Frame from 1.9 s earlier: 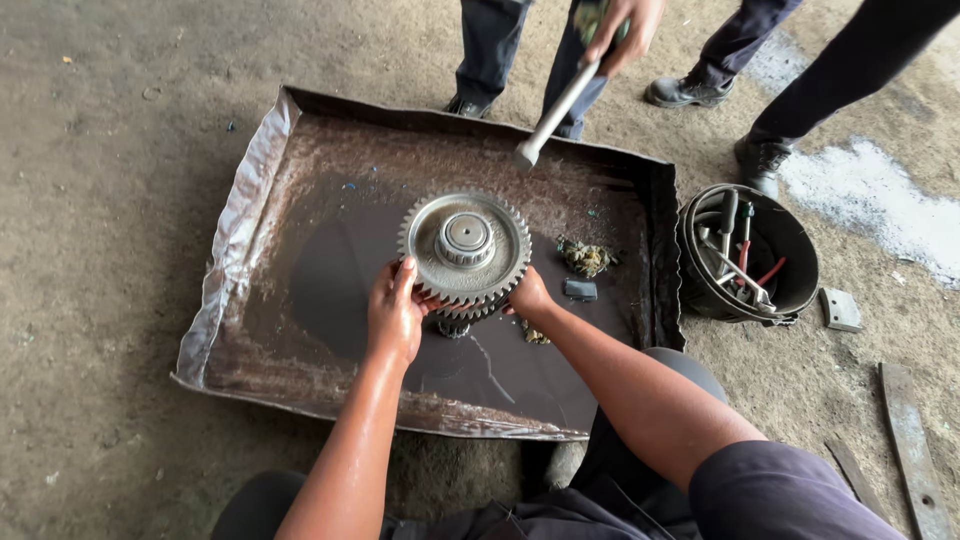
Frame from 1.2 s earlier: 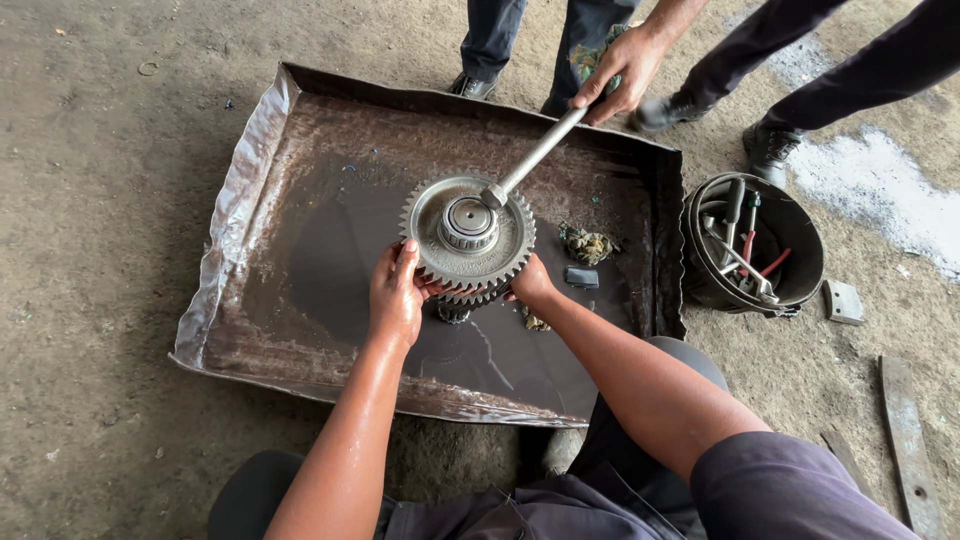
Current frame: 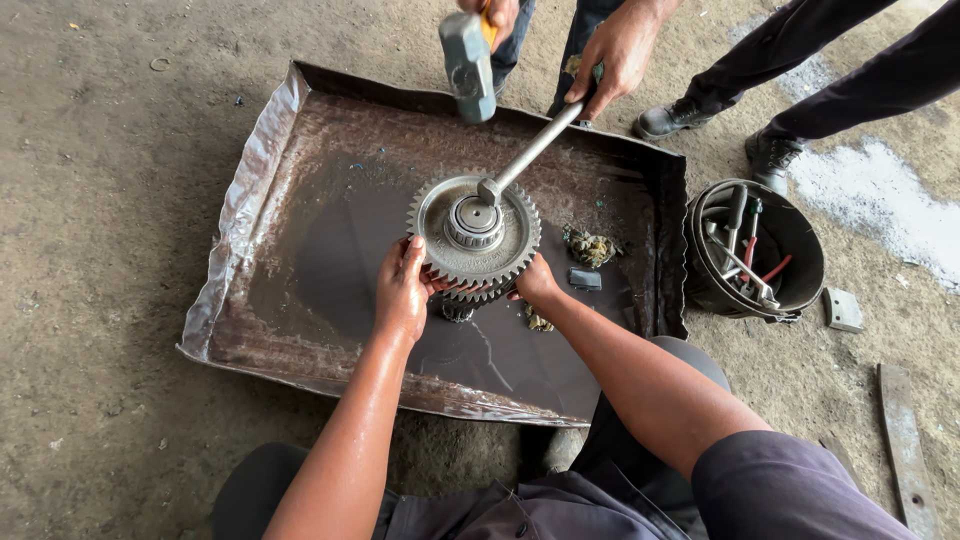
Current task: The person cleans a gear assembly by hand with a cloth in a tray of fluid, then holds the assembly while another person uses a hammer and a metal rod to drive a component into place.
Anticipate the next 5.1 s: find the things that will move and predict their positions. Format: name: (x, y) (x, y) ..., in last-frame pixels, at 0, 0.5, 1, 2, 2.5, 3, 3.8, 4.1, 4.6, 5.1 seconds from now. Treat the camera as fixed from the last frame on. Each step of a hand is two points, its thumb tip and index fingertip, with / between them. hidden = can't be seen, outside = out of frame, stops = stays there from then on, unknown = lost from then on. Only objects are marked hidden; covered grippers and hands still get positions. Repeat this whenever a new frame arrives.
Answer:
left hand: (414, 239)/(426, 236) (414, 237)/(426, 235) (411, 237)/(427, 235) (411, 234)/(428, 231) (413, 234)/(431, 230) (418, 227)/(435, 225) (412, 231)/(437, 223) stops

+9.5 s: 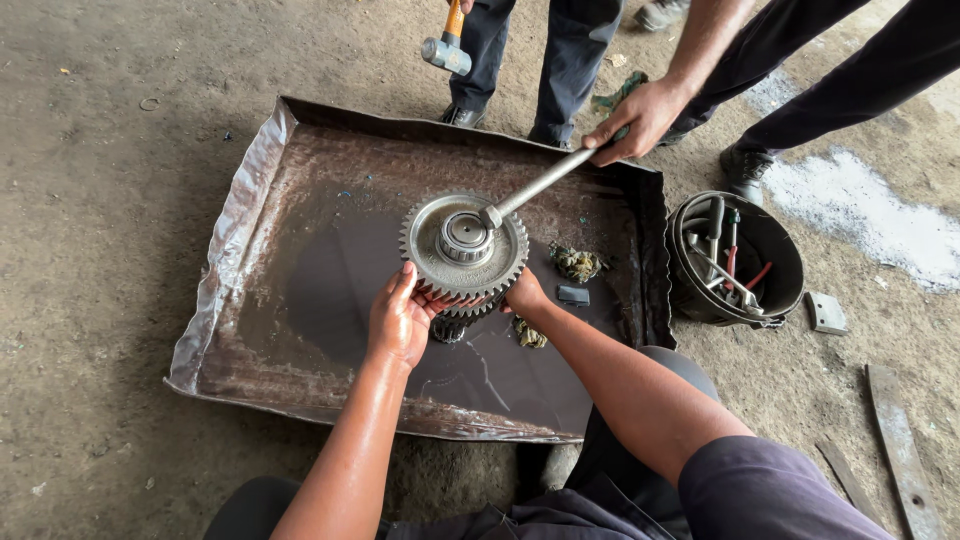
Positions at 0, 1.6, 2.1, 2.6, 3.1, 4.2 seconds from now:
steel gear and shaft assembly: (463, 255) (450, 260) (445, 262) (464, 264) (455, 256) (452, 260)
left hand: (405, 264)/(428, 259) (402, 273)/(420, 263) (407, 273)/(408, 258) (426, 274)/(426, 263) (416, 268)/(421, 258) (408, 270)/(413, 264)
right hand: (499, 274)/(493, 274) (577, 195)/(575, 187) (687, 122)/(684, 113) (613, 266)/(630, 243) (528, 245)/(520, 250) (494, 269)/(493, 276)

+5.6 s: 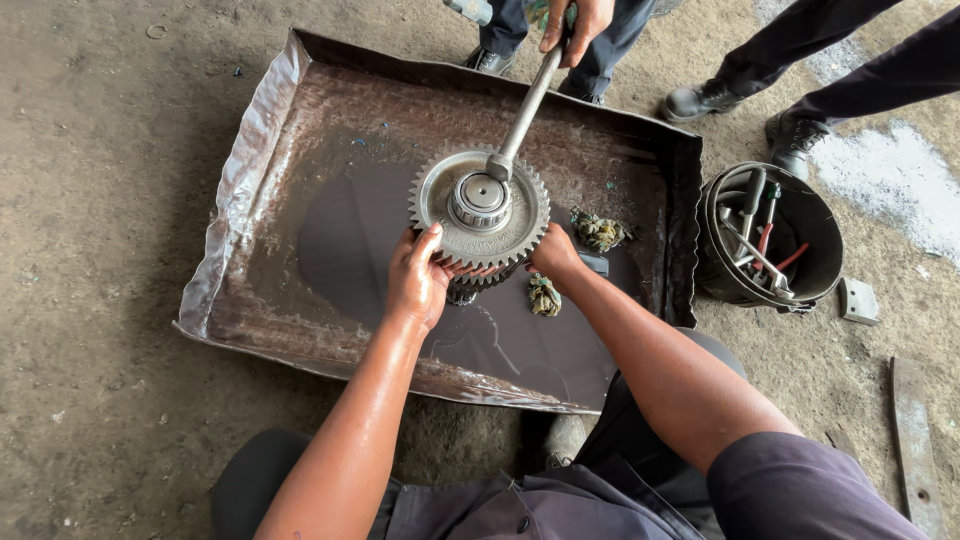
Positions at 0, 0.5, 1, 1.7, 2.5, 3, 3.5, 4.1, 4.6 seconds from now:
right hand: (521, 233)/(514, 242) (521, 234)/(515, 242) (524, 231)/(515, 240) (529, 229)/(516, 236) (530, 234)/(509, 258) (528, 234)/(509, 257) (525, 232)/(508, 257) (526, 232)/(510, 257) (610, 162)/(600, 161)

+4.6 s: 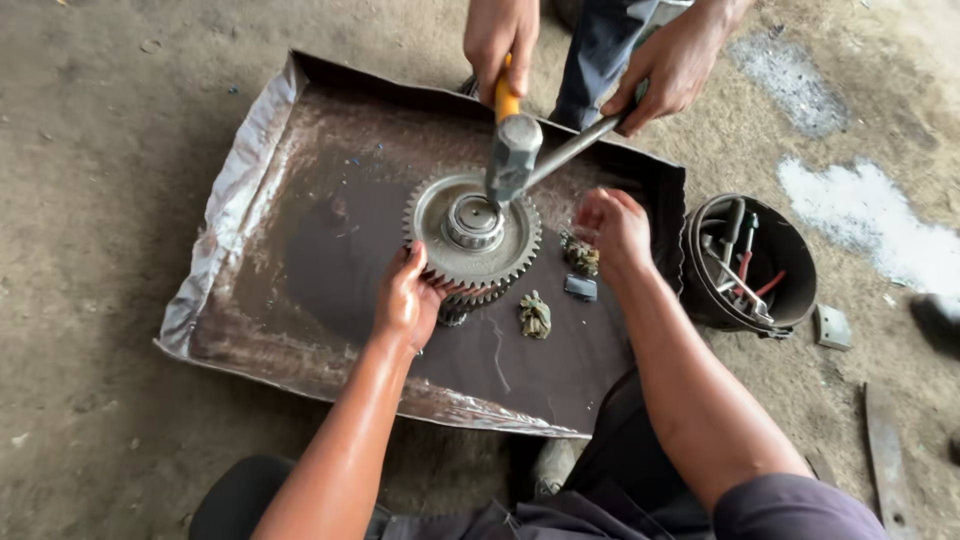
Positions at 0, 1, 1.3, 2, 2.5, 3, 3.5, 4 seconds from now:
left hand: (415, 242)/(434, 229) (423, 231)/(434, 228) (422, 234)/(434, 229) (422, 235)/(434, 233) (419, 229)/(437, 221) (430, 228)/(443, 219) (431, 222)/(445, 213) (426, 236)/(438, 228)
right hand: (590, 194)/(581, 194) (642, 168)/(623, 180) (573, 201)/(567, 213) (567, 195)/(573, 194) (539, 124)/(549, 124) (617, 186)/(626, 182) (575, 191)/(575, 193) (537, 220)/(531, 221)

